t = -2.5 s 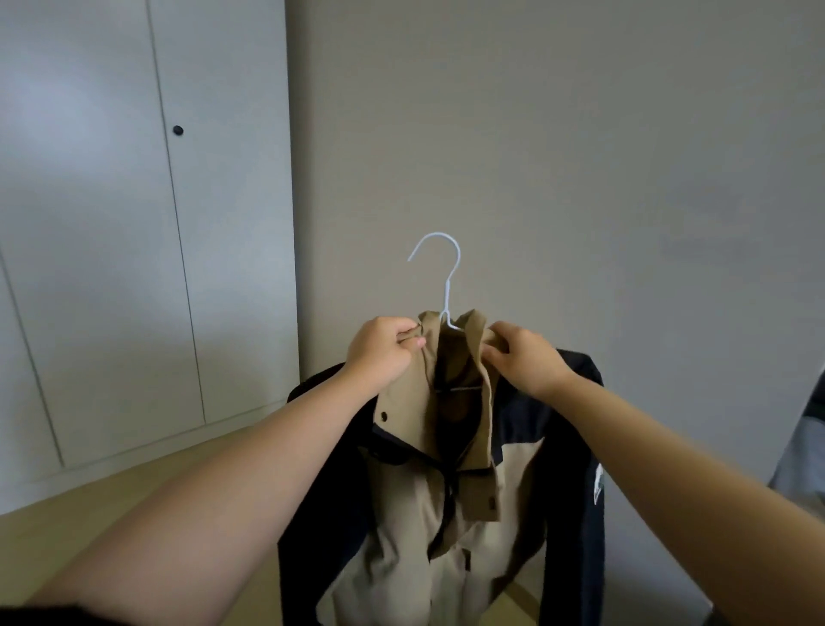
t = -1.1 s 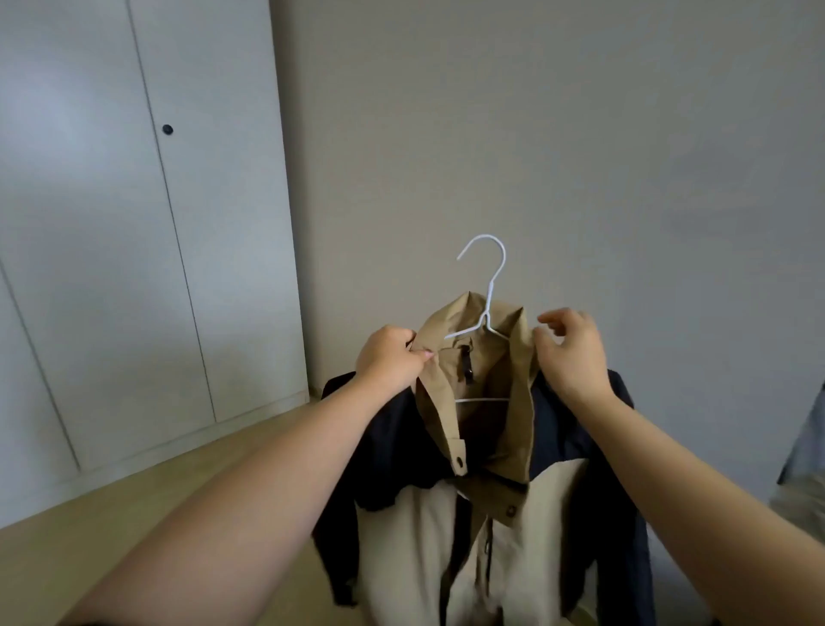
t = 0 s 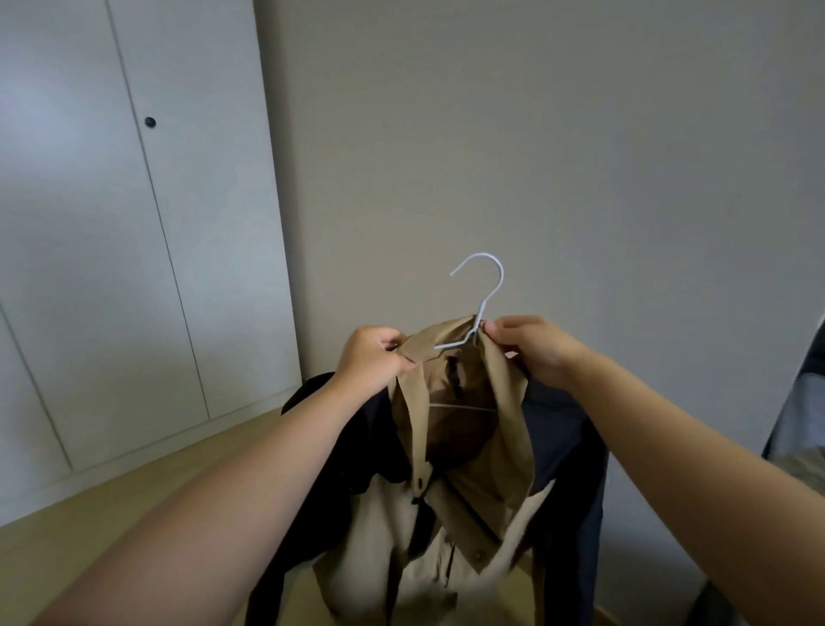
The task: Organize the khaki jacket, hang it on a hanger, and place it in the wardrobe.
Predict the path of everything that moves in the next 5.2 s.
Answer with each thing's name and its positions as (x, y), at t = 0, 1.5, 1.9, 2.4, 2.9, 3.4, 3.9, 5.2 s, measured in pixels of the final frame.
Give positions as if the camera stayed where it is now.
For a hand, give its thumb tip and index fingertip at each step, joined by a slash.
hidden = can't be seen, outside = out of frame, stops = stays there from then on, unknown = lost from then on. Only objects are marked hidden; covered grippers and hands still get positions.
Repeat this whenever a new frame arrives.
khaki and black jacket: (445, 490) (472, 506) (475, 512) (472, 521) (474, 529) (478, 522) (669, 438) outside
white wire hanger: (476, 329) (482, 333) (474, 341) (478, 337) (496, 361) (492, 343) (734, 138) outside
left hand: (416, 364)/(419, 354) (462, 342)/(443, 356) (418, 346)/(424, 358) (455, 369)/(437, 362) (462, 378)/(465, 362) (468, 365)/(461, 353) (626, 200)/(606, 211) outside
right hand: (482, 325)/(477, 341) (507, 365)/(514, 369) (502, 366)/(507, 370) (501, 364)/(513, 371) (506, 361)/(512, 381) (516, 363)/(528, 364) outside outside

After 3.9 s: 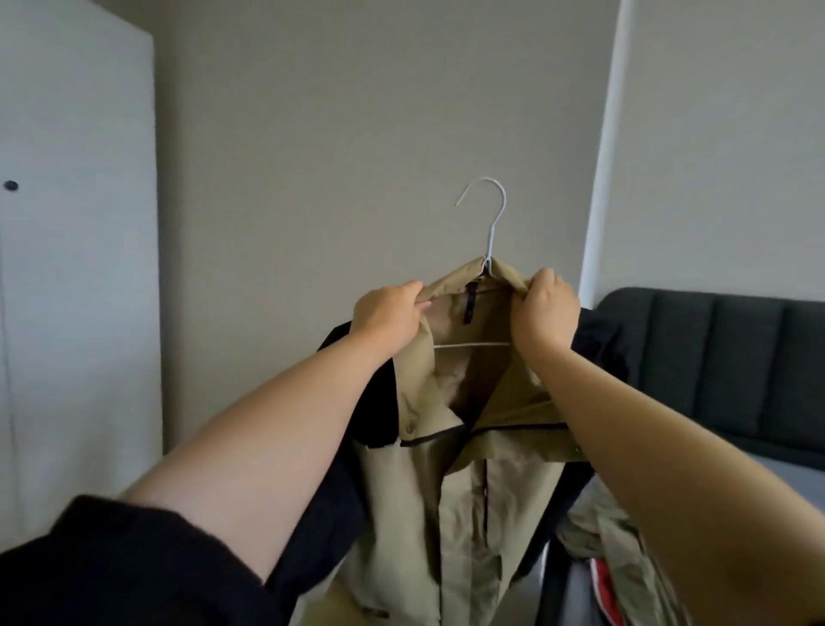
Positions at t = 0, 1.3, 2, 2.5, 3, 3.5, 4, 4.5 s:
khaki and black jacket: (458, 452) outside outside outside stops
white wire hanger: (487, 262) (688, 562) stops
left hand: (422, 296)/(413, 302) (627, 603)/(615, 570) outside outside outside outside outside outside
right hand: (526, 287)/(531, 292) outside/(731, 592) outside outside outside outside outside outside

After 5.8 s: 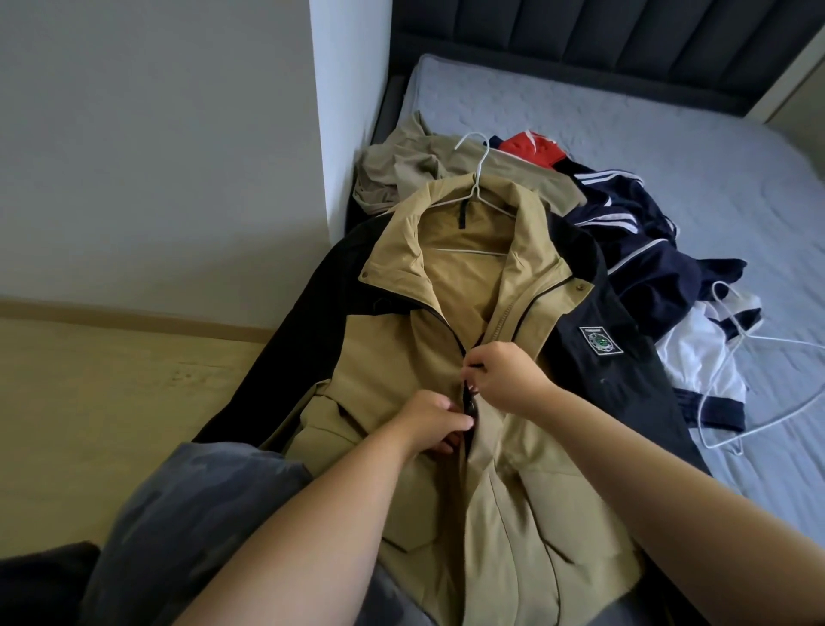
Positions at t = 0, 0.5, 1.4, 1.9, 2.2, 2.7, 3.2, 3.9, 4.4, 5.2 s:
khaki and black jacket: (474, 413) (467, 414) (459, 397) (459, 400) (454, 397) (445, 399) (445, 403) (450, 388) (427, 363) hidden
white wire hanger: (476, 188) (476, 188) (476, 188) (476, 188) (476, 188) (476, 188) (476, 188) (472, 194) (428, 123) hidden
left hand: (470, 420)/(466, 424) (453, 430)/(447, 430) (458, 385)/(440, 374) (450, 363)/(444, 361) (437, 369)/(437, 371) (446, 349)/(436, 350) (427, 346)/(414, 349) (418, 357)/(408, 361) (404, 231)/(395, 232) unknown
right hand: (463, 367)/(469, 383) (447, 330)/(458, 346) (454, 294)/(464, 312) (443, 309)/(449, 328) (460, 281)/(458, 299) (445, 285)/(440, 303) (433, 277)/(435, 290) (463, 192)/(468, 182) (386, 7)/(407, 35) unknown

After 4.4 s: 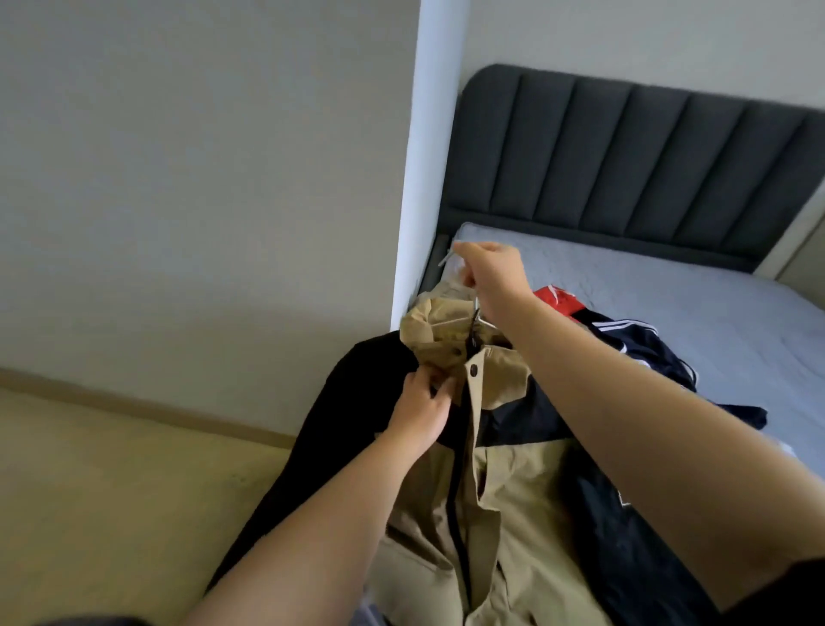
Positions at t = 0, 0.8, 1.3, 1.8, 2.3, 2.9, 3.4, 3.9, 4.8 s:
khaki and black jacket: (470, 478) (22, 196) outside outside outside outside outside outside outside
white wire hanger: (476, 310) outside outside outside outside outside outside outside outside
left hand: (456, 373)/(447, 371) outside outside outside outside outside outside outside outside
right hand: (453, 251)/(465, 268) outside outside outside outside outside outside outside outside

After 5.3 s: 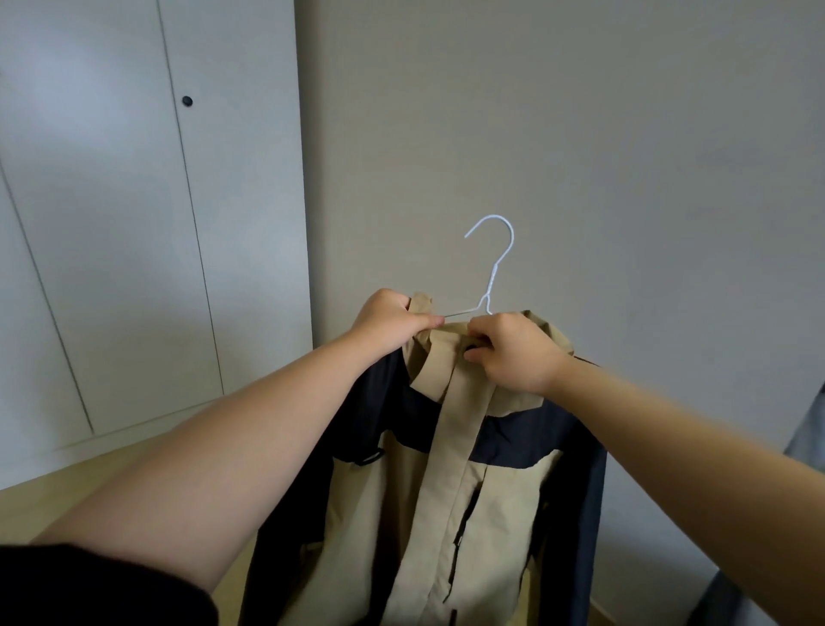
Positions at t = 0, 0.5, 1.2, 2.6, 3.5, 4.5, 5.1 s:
khaki and black jacket: (445, 478) (464, 481) (512, 485) (412, 290) (169, 146) outside outside
white wire hanger: (487, 298) (513, 320) (529, 326) (416, 230) (184, 60) outside outside
white wardrobe door with black knob: (98, 181) (98, 181) (98, 181) (98, 181) (98, 181) outside outside
left hand: (442, 319)/(419, 334) (444, 314)/(442, 331) (448, 325)/(456, 328) (395, 229)/(397, 226) (179, 106)/(158, 102) outside outside
right hand: (467, 349)/(479, 357) (513, 331)/(524, 357) (539, 333)/(547, 355) (420, 240)/(410, 235) (176, 50)/(171, 64) outside outside

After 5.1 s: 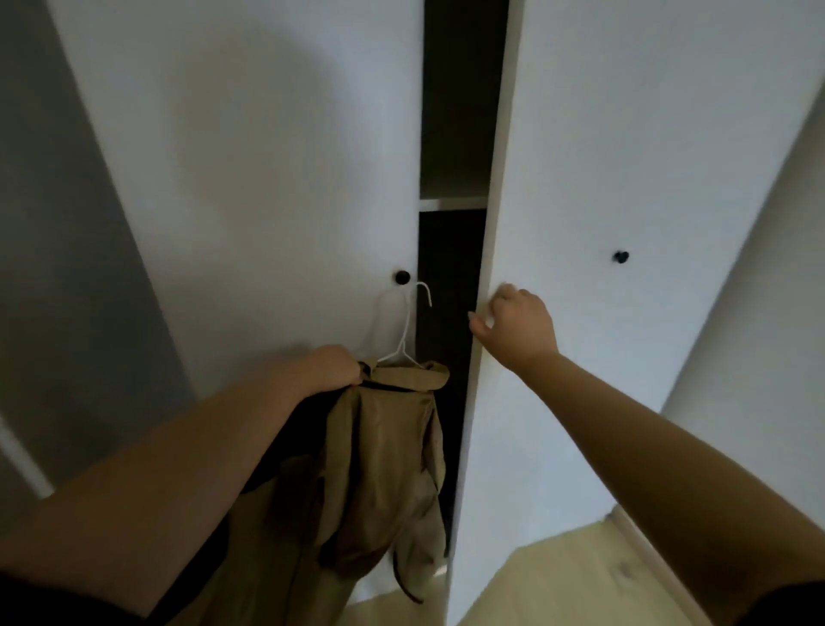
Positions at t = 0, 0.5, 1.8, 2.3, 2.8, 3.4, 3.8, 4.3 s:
khaki and black jacket: (342, 490) (515, 513) (514, 423) (503, 417) (481, 525) outside (356, 572) (391, 419)
white wire hanger: (402, 346) (572, 363) (549, 323) (499, 322) (446, 374) (362, 417) (386, 377) (339, 305)
white wardrobe door with black knob: (561, 290) (685, 328) (683, 269) stops
white wardrobe door with black knob: (277, 245) (277, 245) (277, 245) (269, 306) (256, 399) (105, 440) (64, 377) (64, 377)
left hand: (356, 380)/(341, 393) (530, 391)/(519, 392) (491, 343)/(476, 342) unknown
right hand: (473, 309)/(498, 324) (757, 363)/(765, 392) (532, 337)/(528, 340) (492, 339)/(483, 337) (437, 394)/(431, 401) (339, 477)/(329, 458) (365, 405)/(357, 403) (380, 327)/(375, 333)

